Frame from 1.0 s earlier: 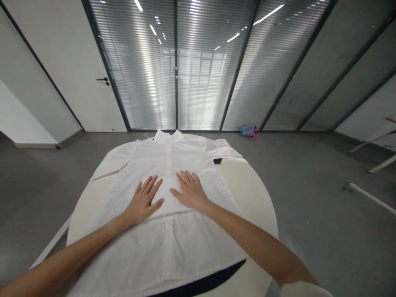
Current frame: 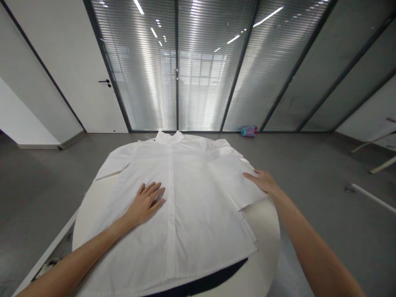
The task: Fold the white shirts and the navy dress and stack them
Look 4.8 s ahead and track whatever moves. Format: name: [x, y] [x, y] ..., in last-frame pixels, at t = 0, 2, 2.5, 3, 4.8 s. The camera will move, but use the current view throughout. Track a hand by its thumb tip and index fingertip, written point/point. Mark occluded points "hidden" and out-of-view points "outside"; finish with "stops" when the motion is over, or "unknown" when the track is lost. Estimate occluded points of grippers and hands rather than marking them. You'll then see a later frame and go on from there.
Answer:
folded white shirt: [238, 180] [246, 184] stops
right hand: [241, 174]/[246, 173] [195, 205]/[191, 191] [194, 205]/[191, 191] [195, 205]/[191, 191] [217, 200]/[205, 199]

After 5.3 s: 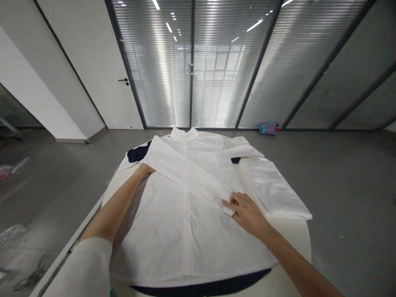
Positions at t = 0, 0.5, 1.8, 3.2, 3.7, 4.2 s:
right hand: [237, 207]/[221, 203] [238, 209]/[220, 203] [214, 212]/[210, 193] unknown

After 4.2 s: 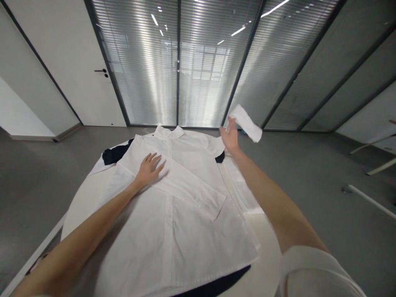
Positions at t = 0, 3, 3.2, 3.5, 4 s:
left hand: [162, 164]/[160, 156] [172, 190]/[172, 174] [171, 190]/[172, 174] [171, 191]/[172, 174] [163, 199]/[162, 182]

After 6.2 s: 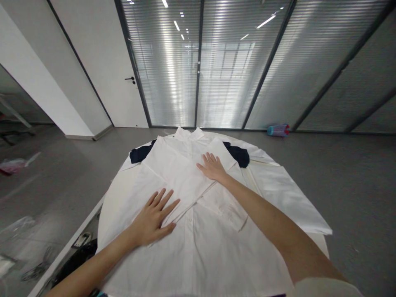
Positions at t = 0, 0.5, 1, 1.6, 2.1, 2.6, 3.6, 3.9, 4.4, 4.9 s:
white long-sleeved button shirt: [191, 205] [191, 205] [191, 200] [192, 198] [191, 199] [191, 198] [194, 202] [194, 202] [196, 206] [196, 211]
left hand: [173, 222]/[180, 200] [164, 140]/[176, 146] [182, 132]/[175, 127] [184, 132]/[184, 132] [191, 139]/[191, 135] [198, 141]/[199, 140] [205, 184]/[209, 173] [212, 198]/[215, 189] [283, 264]/[283, 262] [260, 252]/[253, 251]
right hand: [197, 163]/[203, 155] [200, 245]/[193, 222] [200, 240]/[193, 221] [201, 240]/[193, 220] [200, 240]/[193, 221] [199, 241]/[193, 220] [208, 220]/[202, 215] [241, 193]/[234, 190] [298, 182]/[289, 184] [259, 175]/[252, 177]

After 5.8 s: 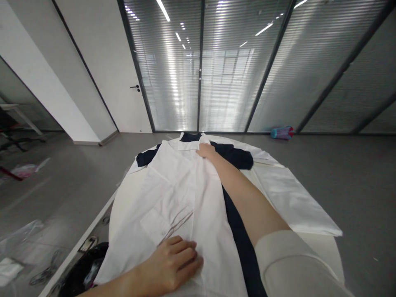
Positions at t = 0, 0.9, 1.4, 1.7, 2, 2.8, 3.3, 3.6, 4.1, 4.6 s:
white long-sleeved button shirt: [184, 210] [182, 206] [182, 206] [181, 209] [180, 208] [190, 207] [193, 207] [195, 207] [195, 206] [198, 203]
left hand: [198, 267]/[203, 262] [230, 294]/[244, 247] [213, 243]/[217, 235] [149, 172]/[149, 168] [153, 168]/[151, 165] [165, 148]/[163, 151] [189, 151]/[189, 151] [190, 147]/[190, 148] [199, 148]/[195, 143] [200, 158]/[197, 163]
right hand: [197, 151]/[200, 148] [188, 158]/[195, 151] [190, 150]/[194, 146] [168, 196]/[168, 195] [121, 268]/[112, 276] [134, 267]/[149, 265] [194, 276]/[202, 281] [196, 287]/[206, 285] [194, 292]/[203, 284] [196, 292]/[202, 284]

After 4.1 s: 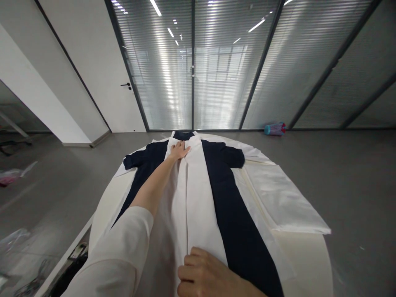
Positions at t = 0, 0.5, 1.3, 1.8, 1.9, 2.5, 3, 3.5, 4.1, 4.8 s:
white long-sleeved button shirt: [185, 208] [185, 207] [184, 205] [184, 205] [184, 205] [183, 205] [184, 206] [183, 184] [183, 180] [182, 179]
left hand: [190, 147]/[186, 142] [190, 157]/[187, 163] [198, 165]/[201, 162] [172, 293]/[193, 249] outside/[196, 253] [133, 269]/[160, 258] [140, 256]/[164, 243] [164, 184]/[160, 196] [166, 178]/[159, 191] [180, 190]/[183, 179]
right hand: outside/[188, 295] outside/[187, 295] outside [197, 265]/[185, 240] [189, 282]/[184, 230] [227, 252]/[208, 246] [227, 264]/[203, 243] [205, 184]/[200, 189] [207, 194]/[206, 184] [181, 191]/[185, 175]

